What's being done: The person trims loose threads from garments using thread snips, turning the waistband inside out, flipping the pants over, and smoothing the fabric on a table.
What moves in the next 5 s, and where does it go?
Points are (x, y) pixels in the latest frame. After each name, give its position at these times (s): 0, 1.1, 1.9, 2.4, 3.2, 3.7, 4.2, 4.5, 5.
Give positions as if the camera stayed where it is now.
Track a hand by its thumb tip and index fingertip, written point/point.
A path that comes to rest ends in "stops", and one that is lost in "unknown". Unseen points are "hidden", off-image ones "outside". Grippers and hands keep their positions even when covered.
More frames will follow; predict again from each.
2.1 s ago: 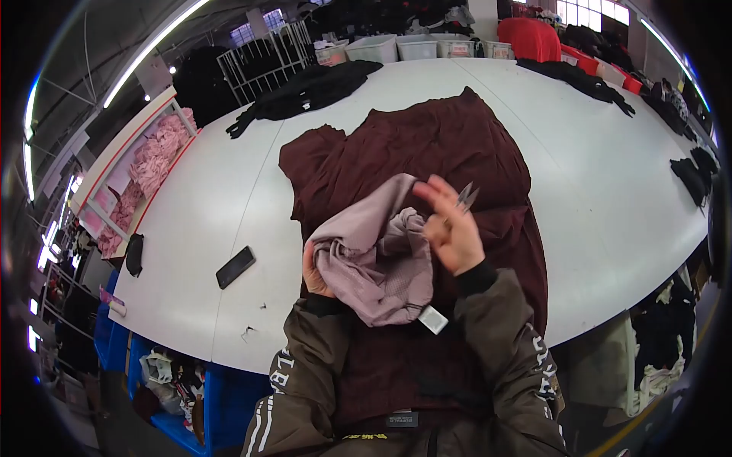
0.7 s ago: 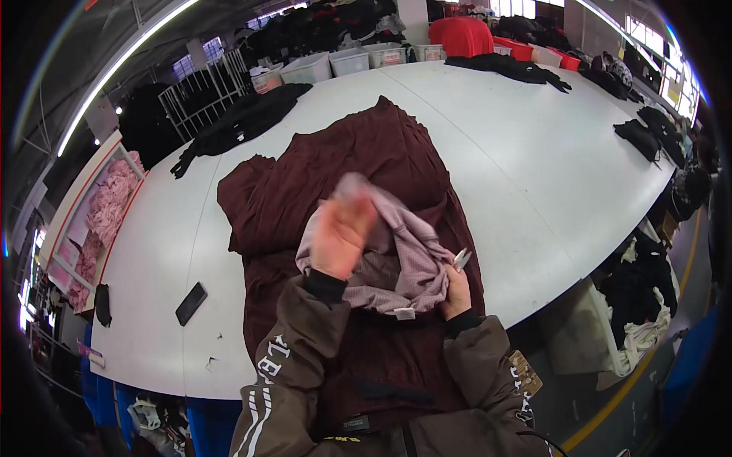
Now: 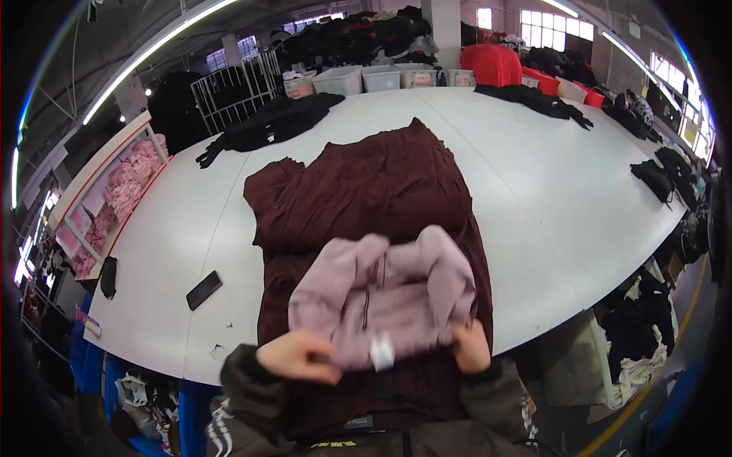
metal thread snips: (470, 316) (477, 377) (434, 286) (407, 235) (370, 265) (375, 268) (385, 260) (385, 260) (378, 266)
maroon checked pants: (383, 299) (374, 332) (372, 322) stops
left hand: (331, 376)/(332, 365) (281, 380)/(282, 372) (313, 336)/(313, 334) (371, 259)/(366, 260) (357, 252)/(356, 257) (361, 255)/(359, 259) (355, 249)/(354, 252) (371, 257)/(368, 253) (361, 252)/(359, 257)
right hand: (446, 331)/(444, 316) (467, 392)/(467, 381) (472, 373)/(460, 367) (393, 241)/(383, 239) (375, 255)/(369, 273) (378, 258)/(375, 276) (392, 251)/(382, 268) (393, 251)/(383, 266) (382, 255)/(377, 273)

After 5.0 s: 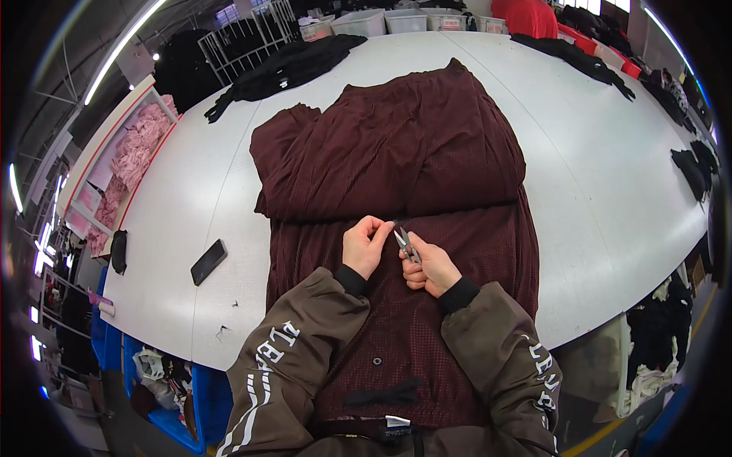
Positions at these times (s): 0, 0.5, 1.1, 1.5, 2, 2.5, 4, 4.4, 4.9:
metal thread snips: (407, 246) (405, 244) (486, 136) (561, 260) (463, 169) hidden (581, 313) (567, 329) (428, 210)
maroon checked pants: (404, 146) (404, 146) (402, 145) (397, 212) (415, 219) (384, 348) (395, 332) (398, 346) (391, 257)
left hand: (387, 226)/(384, 231) (389, 229)/(388, 235) (328, 169)/(317, 173) (257, 271)/(262, 277) (385, 171)/(398, 153) (238, 412)/(228, 417) (245, 345)/(263, 331) (311, 370)/(302, 349) (292, 239)/(322, 233)
right hand: (414, 231)/(405, 255) (411, 230)/(404, 251) (473, 140)/(481, 148) (552, 272)/(552, 281) (467, 174)/(469, 155) (538, 430)/(535, 429) (563, 307)/(542, 310) (538, 328)/(531, 315) (417, 221)/(419, 211)

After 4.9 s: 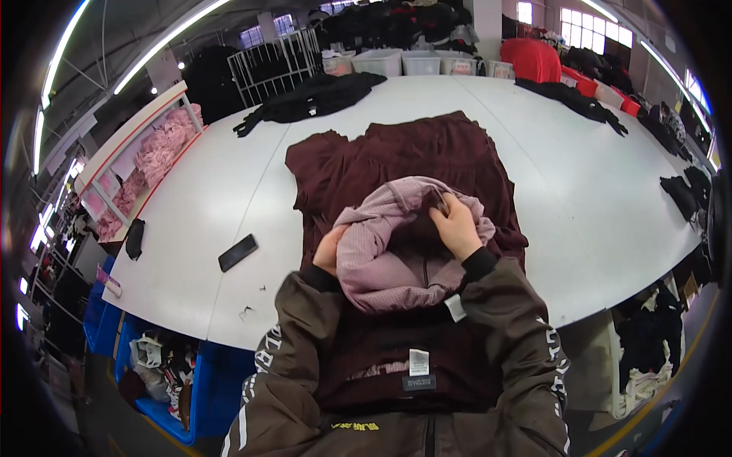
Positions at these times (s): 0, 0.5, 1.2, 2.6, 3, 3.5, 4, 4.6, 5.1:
metal thread snips: (440, 203) (395, 252) hidden (470, 240) (470, 245) (487, 231) (486, 237) (480, 238) (478, 237)
maroon checked pants: (409, 246) (390, 247) (395, 238) (398, 239) (396, 240) (414, 236) (421, 240) (415, 236) (414, 236)
left hand: (342, 219)/(365, 216) (329, 223)/(354, 212) (333, 231)/(325, 221) (382, 215)/(384, 216) (299, 220)/(302, 229) (438, 280)/(432, 280) (433, 226)/(422, 208) (435, 263)/(436, 238) (436, 263)/(437, 239)
right hand: (433, 210)/(434, 205) (382, 259)/(380, 254) (458, 224)/(466, 211) (453, 252)/(465, 244) (452, 252)/(462, 245) (469, 233)/(464, 230) (474, 244)/(461, 237) (469, 235)/(455, 231) (468, 233)/(455, 229)

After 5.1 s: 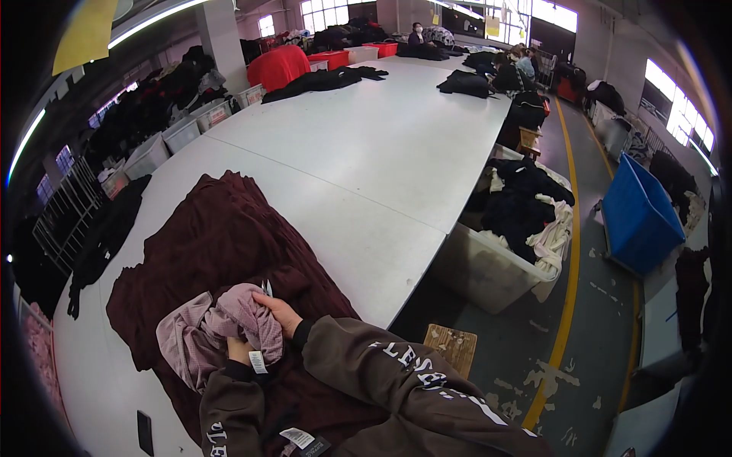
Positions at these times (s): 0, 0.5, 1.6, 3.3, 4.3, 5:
metal thread snips: (268, 290) (267, 289) (267, 289) (268, 289) (267, 289) (292, 270)
maroon checked pants: (220, 331) (219, 332) (220, 328) (220, 329) (220, 329) (235, 315)
left hand: (258, 335)/(243, 315) (258, 336)/(244, 315) (259, 334)/(246, 315) (256, 335)/(240, 315) (258, 336)/(243, 315) (220, 336)/(212, 323)
right hand: (256, 295)/(245, 299) (256, 295)/(245, 299) (258, 294)/(246, 298) (256, 294)/(244, 300) (256, 294)/(245, 300) (276, 278)/(263, 279)

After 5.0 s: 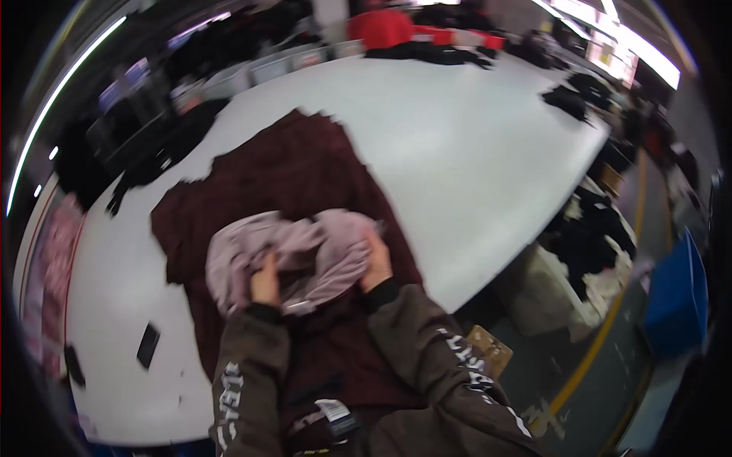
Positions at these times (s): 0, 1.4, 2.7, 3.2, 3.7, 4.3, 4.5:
metal thread snips: (379, 230) (375, 231) (440, 345) (490, 376) (435, 311) (436, 289) (436, 281)
maroon checked pants: (295, 257) (296, 261) (297, 369) (294, 376) (313, 369) (317, 367) (288, 382)
left hand: (272, 273)/(267, 258) (222, 259)/(221, 239) (224, 438)/(213, 430) (224, 444)/(227, 442) (198, 349)/(204, 350) (209, 339)/(204, 337) (210, 345)/(214, 357)
right hand: (360, 233)/(345, 230) (357, 240)/(352, 233) (435, 367)/(438, 358) (468, 393)/(472, 391) (417, 319)/(420, 305) (404, 296)/(412, 301) (422, 288)/(422, 296)

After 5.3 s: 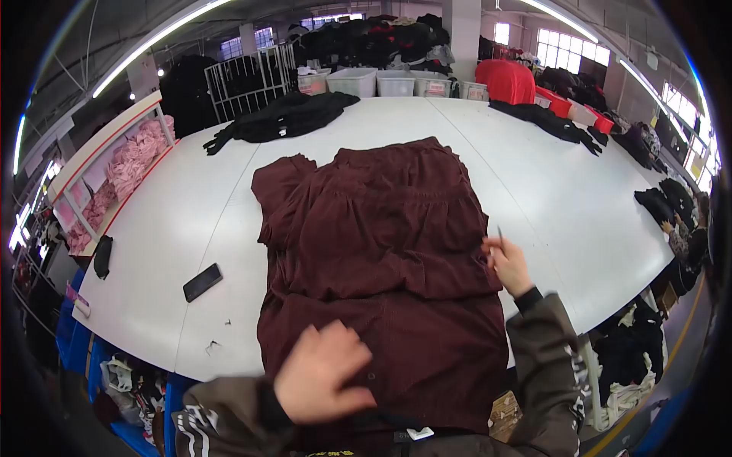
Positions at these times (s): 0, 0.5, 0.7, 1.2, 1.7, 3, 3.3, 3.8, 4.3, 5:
metal thread snips: (500, 238) (456, 205) (522, 399) (492, 426) (497, 441) (383, 368) (384, 294) hidden hidden (466, 292)
maroon checked pants: (389, 242) (381, 240) (390, 341) (382, 349) (384, 359) (373, 305) (369, 309) (360, 300) (360, 287) (386, 286)
left hand: (361, 388)/(360, 354) (373, 422)/(377, 376) (285, 383)/(317, 360) (303, 419)/(294, 384) (290, 442)/(284, 427) (301, 269)/(324, 265) (312, 274)/(336, 270) (306, 296)/(311, 268) (350, 307)/(354, 296) (414, 297)/(416, 291)
right hand: (497, 247)/(488, 242) (440, 228)/(444, 219) (486, 373)/(478, 360) (484, 431)/(484, 413) (482, 441)/(480, 428) (381, 373)/(372, 366) (371, 310)/(365, 292) (380, 290)/(383, 301) (426, 280)/(441, 274) (454, 291)/(438, 285)

